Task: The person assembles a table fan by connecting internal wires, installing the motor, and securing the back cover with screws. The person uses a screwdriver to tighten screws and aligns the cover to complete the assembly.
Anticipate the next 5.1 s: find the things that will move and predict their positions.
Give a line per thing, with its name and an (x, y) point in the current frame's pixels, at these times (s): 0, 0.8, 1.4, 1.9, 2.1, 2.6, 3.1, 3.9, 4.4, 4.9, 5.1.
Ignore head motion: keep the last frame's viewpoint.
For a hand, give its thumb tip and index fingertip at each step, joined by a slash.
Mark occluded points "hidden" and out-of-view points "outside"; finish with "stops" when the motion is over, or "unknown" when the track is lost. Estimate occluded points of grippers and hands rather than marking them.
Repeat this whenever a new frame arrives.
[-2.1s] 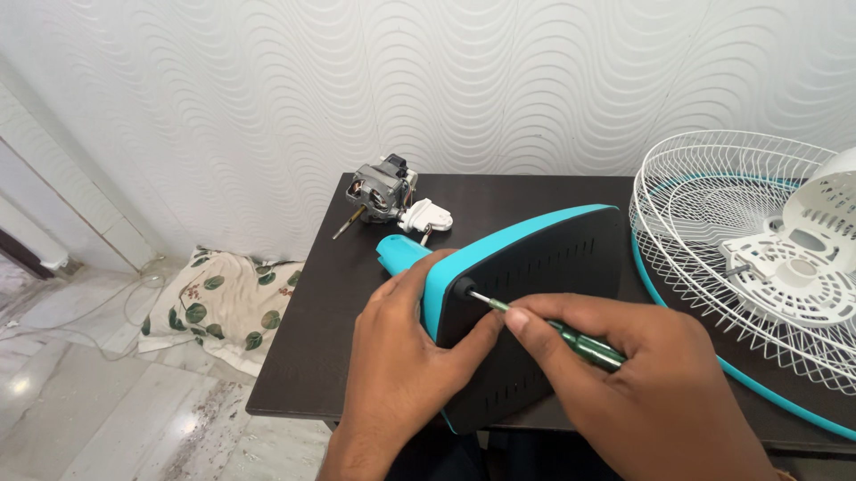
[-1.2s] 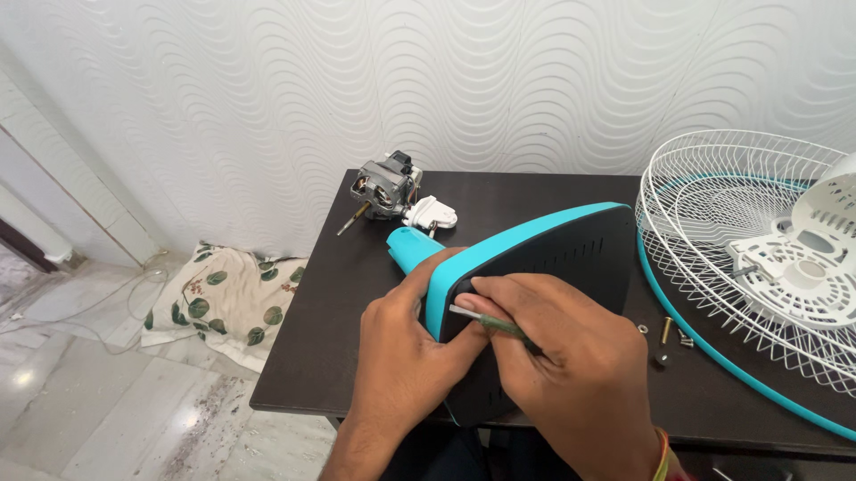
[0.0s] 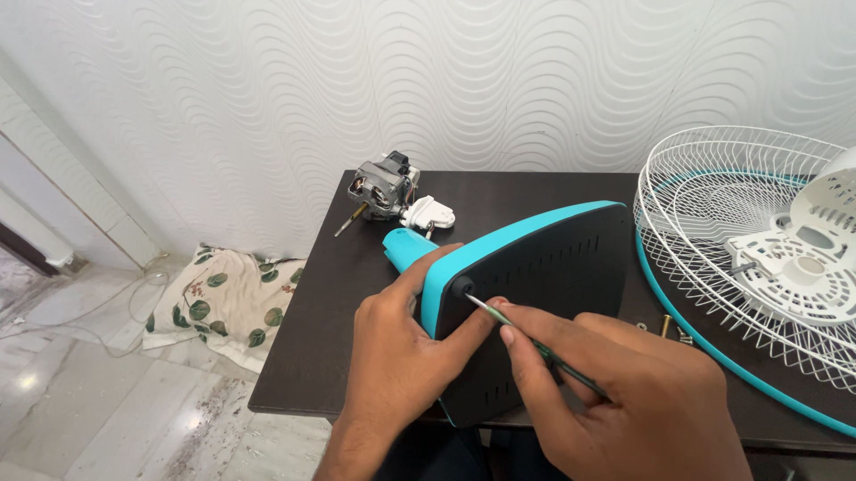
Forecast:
teal fan base with black bottom cover: (522, 287) (520, 283) (517, 281) (518, 281) (517, 283) (516, 283) (521, 288) (513, 268) stops
green-handled screwdriver: (542, 349) (533, 337) (497, 310) (490, 307) (526, 337) (533, 347) (515, 371) (646, 406) (646, 396) (632, 395) (630, 390)
left hand: (497, 307)/(461, 251) (488, 313)/(456, 251) (488, 311)/(458, 249) (491, 309)/(461, 254) (495, 309)/(461, 251) (494, 306)/(460, 252) (493, 292)/(461, 245) (482, 278)/(448, 225) (436, 365)/(419, 376) (486, 338)/(416, 284) (488, 309)/(425, 241)
right hand: (521, 345)/(504, 297) (516, 340)/(509, 308) (517, 332)/(509, 306) (504, 336)/(515, 317) (496, 329)/(501, 320) (478, 314)/(484, 296) (519, 377)/(515, 401) (606, 402)/(619, 407) (610, 394)/(623, 398) (595, 391)/(609, 395) (591, 380)/(604, 393)

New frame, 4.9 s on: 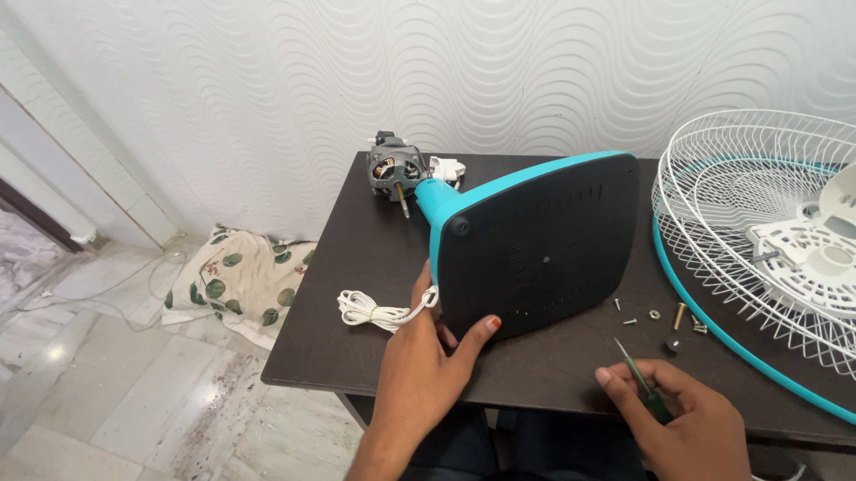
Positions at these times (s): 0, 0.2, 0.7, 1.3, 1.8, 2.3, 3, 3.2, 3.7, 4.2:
teal fan base with black bottom cover: (532, 247) (536, 248) (564, 248) (556, 199) (521, 170) (502, 192) (510, 195) (476, 187) (498, 191) (506, 196)
green-handled screwdriver: (645, 386) (643, 381) (643, 378) (713, 290) (709, 196) (650, 358) (644, 379) (648, 392) (729, 372) (714, 361)
grey fan motor with white bracket: (397, 167) (398, 167) (386, 164) (381, 166) (369, 161) hidden hidden hidden hidden hidden
bundled white power cord: (370, 311) (367, 310) (352, 308) (317, 304) (375, 393) (409, 387) (419, 396) (414, 393) (440, 388) (435, 393)
left hand: (498, 322)/(429, 266) (502, 291)/(439, 222) (486, 266)/(472, 220) (425, 233)/(460, 258) (480, 298)/(436, 251) (526, 345)/(525, 309) (549, 344)/(534, 311) (524, 327)/(505, 299) (573, 365)/(530, 302) (576, 369)/(534, 312)
right hand: (606, 381)/(620, 386) (603, 370)/(616, 384) (602, 370)/(614, 380) (687, 287)/(703, 266) (657, 188)/(658, 147) (574, 370)/(637, 274) (571, 370)/(633, 285) (582, 386)/(619, 316) (687, 364)/(697, 337) (683, 352)/(691, 332)

